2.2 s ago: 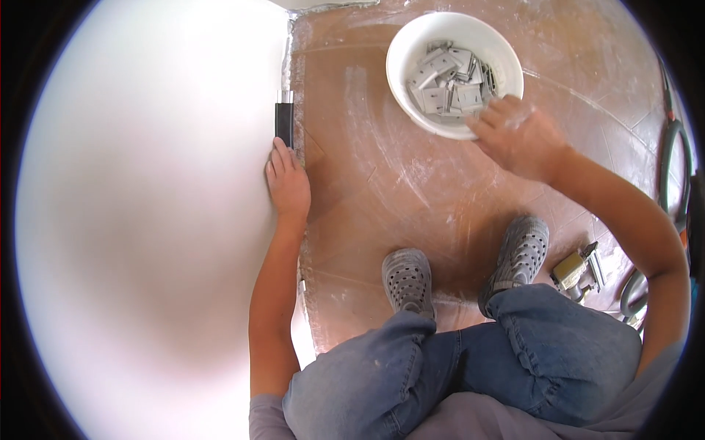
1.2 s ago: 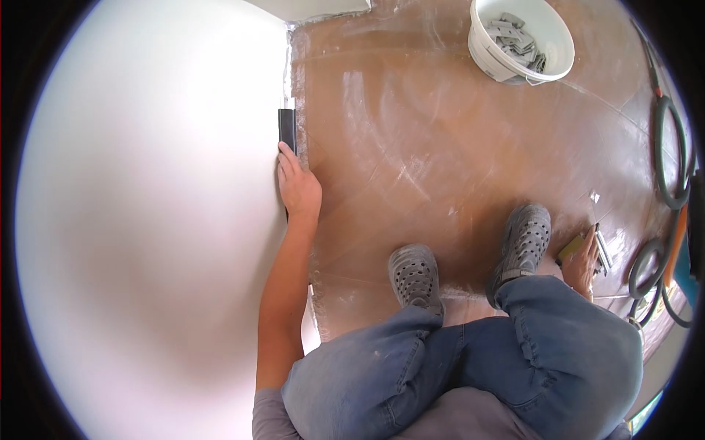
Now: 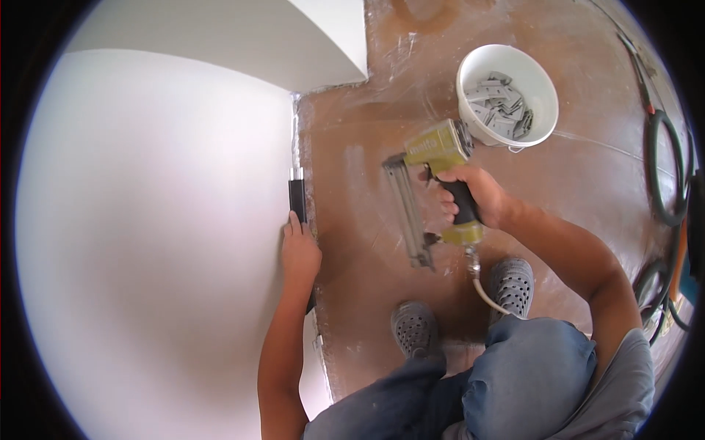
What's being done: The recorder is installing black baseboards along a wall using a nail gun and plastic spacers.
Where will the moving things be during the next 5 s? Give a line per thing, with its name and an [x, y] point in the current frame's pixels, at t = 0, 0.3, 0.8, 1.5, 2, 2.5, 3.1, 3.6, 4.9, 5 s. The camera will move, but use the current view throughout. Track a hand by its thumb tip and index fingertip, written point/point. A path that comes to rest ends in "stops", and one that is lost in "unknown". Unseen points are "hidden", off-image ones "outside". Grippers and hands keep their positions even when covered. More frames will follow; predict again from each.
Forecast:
yellow pneumatic nail gun: [434, 187] [371, 189] [343, 186] stops
left hand: [306, 237]/[300, 215] [301, 235]/[297, 216] [310, 248]/[302, 225] [317, 249]/[306, 222] [322, 243]/[307, 219] [318, 247]/[304, 218] [317, 247]/[305, 218] [317, 249]/[309, 219] [316, 250]/[309, 229] [316, 251]/[308, 225]
right hand: [441, 180]/[434, 187] [367, 178]/[364, 184] [341, 177]/[337, 183] [339, 177]/[336, 185] unknown

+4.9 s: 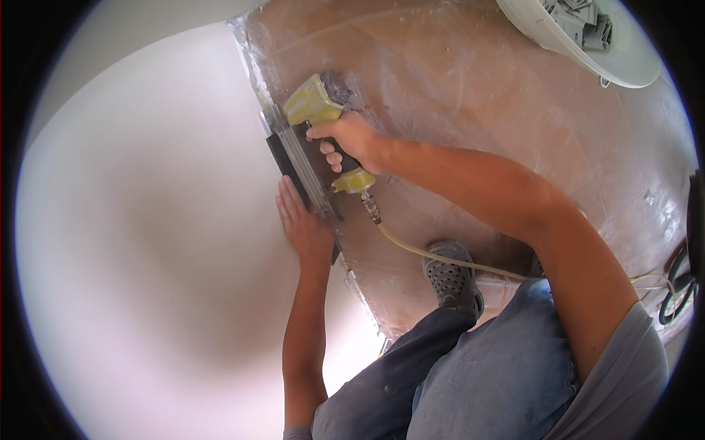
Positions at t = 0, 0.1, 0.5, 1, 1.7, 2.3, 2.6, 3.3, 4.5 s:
yellow pneumatic nail gun: [318, 140] [318, 139] [316, 138] [317, 141] [449, 175] [472, 210] [442, 231] [574, 350] hidden
short black baseboard piece: [302, 197] [303, 197] [302, 197] [303, 198] [311, 200] [310, 199] [307, 195] [303, 198] [375, 129]
left hand: [317, 206]/[302, 185] [318, 206]/[299, 182] [318, 205]/[295, 181] [319, 207]/[294, 181] [290, 149]/[271, 136] [295, 151]/[274, 135] [291, 147]/[278, 134] [299, 168]/[286, 163] [404, 85]/[390, 94]
right hand: [310, 134]/[314, 139] [311, 131]/[314, 137] [308, 131]/[313, 138] [308, 134]/[313, 137] [431, 161]/[426, 163] [460, 155]/[461, 156] [477, 154]/[468, 154] [606, 279]/[608, 278] unknown

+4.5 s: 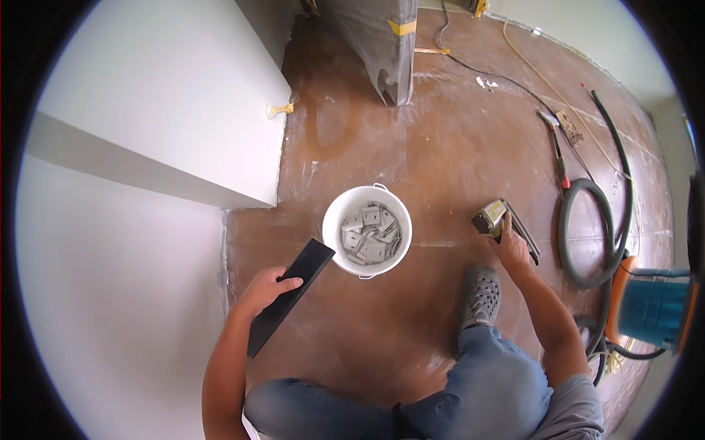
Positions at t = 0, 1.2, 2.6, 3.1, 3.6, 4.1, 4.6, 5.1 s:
yellow pneumatic nail gun: [502, 225] [509, 205] stops
short black baseboard piece: [286, 297] [342, 296] [389, 224] [393, 224] [395, 215] [405, 220] [403, 230] [280, 242]
gray baseboard mounting clip: hidden hidden [431, 183] [428, 177] [427, 177] [423, 191] [435, 190] [298, 184]
left hand: [300, 281]/[295, 283] [360, 278]/[345, 279] [396, 224]/[375, 227] [406, 214]/[393, 217] [405, 213]/[386, 218] [406, 221]/[395, 223] [415, 228]/[404, 229] [288, 228]/[278, 228]
right hand: [490, 241]/[512, 213] [419, 222]/[417, 222] [446, 180]/[437, 161] [441, 180]/[437, 180] [442, 177]/[436, 179] [430, 194]/[423, 186] [431, 198]/[428, 195] [426, 206]/[422, 189]

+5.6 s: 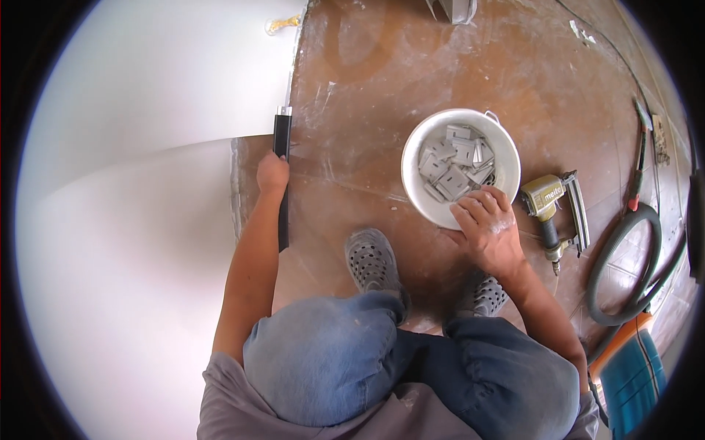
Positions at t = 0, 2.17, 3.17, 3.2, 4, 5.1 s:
white plastic bucket of clips: [460, 168] [495, 101] stops
yellow pneumatic nail gun: [555, 211] [363, 129] [342, 121] [342, 122] [344, 122] [320, 111]
short black baseboard piece: [282, 179] [284, 166] stops
left hand: [283, 154]/[275, 156] [288, 146]/[278, 150] [289, 158]/[284, 144] [289, 157]/[284, 139] [288, 150]/[283, 151] [285, 144]/[277, 138]
right hand: [455, 231]/[458, 208] [362, 133]/[363, 135] [343, 120]/[340, 121] [343, 120]/[340, 121] [345, 119]/[343, 121] [319, 109]/[315, 112]

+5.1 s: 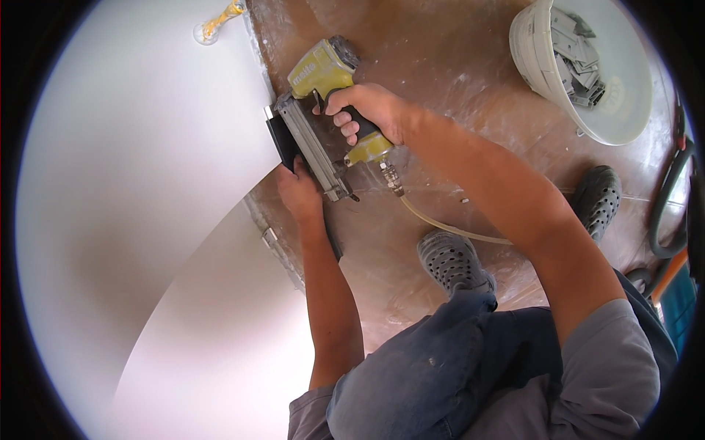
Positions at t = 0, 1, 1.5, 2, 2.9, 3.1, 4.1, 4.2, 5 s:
yellow pneumatic nail gun: [328, 110] [329, 109] [328, 112] [328, 115] stops
short black baseboard piece: [304, 185] [304, 185] [303, 188] [304, 189] [307, 193] [307, 194] [308, 196] [307, 196] [321, 209]
left hand: [298, 158]/[285, 153] [298, 158]/[287, 154] [298, 162]/[286, 153] [299, 163]/[288, 153] [301, 168]/[292, 159] [301, 170]/[292, 160] [302, 171]/[295, 164] [301, 172]/[294, 165] [311, 183]/[300, 169]
right hand: [327, 109]/[323, 113] [329, 110]/[322, 115] [328, 115]/[321, 119] [327, 119]/[324, 120] [332, 125]/[323, 128] [333, 123]/[323, 127] [332, 130]/[328, 131] [332, 129]/[323, 131] [332, 124]/[318, 121]

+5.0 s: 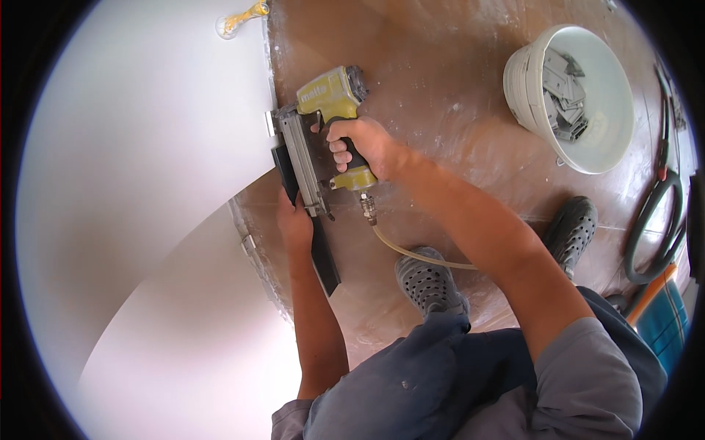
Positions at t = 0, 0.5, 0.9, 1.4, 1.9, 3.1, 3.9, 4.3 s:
yellow pneumatic nail gun: [328, 132] [348, 134] [374, 137] [347, 105] [323, 100] [332, 110] [523, 136] [584, 170]
short black baseboard piece: [306, 220] [314, 225] [336, 232] [352, 239] stops
left hand: [299, 194]/[290, 179] [312, 197]/[304, 191] [339, 195]/[328, 194] [306, 135]/[331, 121] [301, 120]/[301, 117] [286, 134]/[298, 124] [311, 127]/[289, 105] unknown
right hand: [330, 136]/[316, 132] [348, 146]/[345, 145] [424, 160]/[413, 124] [376, 114]/[331, 107] [355, 97]/[318, 93] [362, 119]/[322, 109] [559, 184]/[540, 111] [590, 212]/[596, 157]

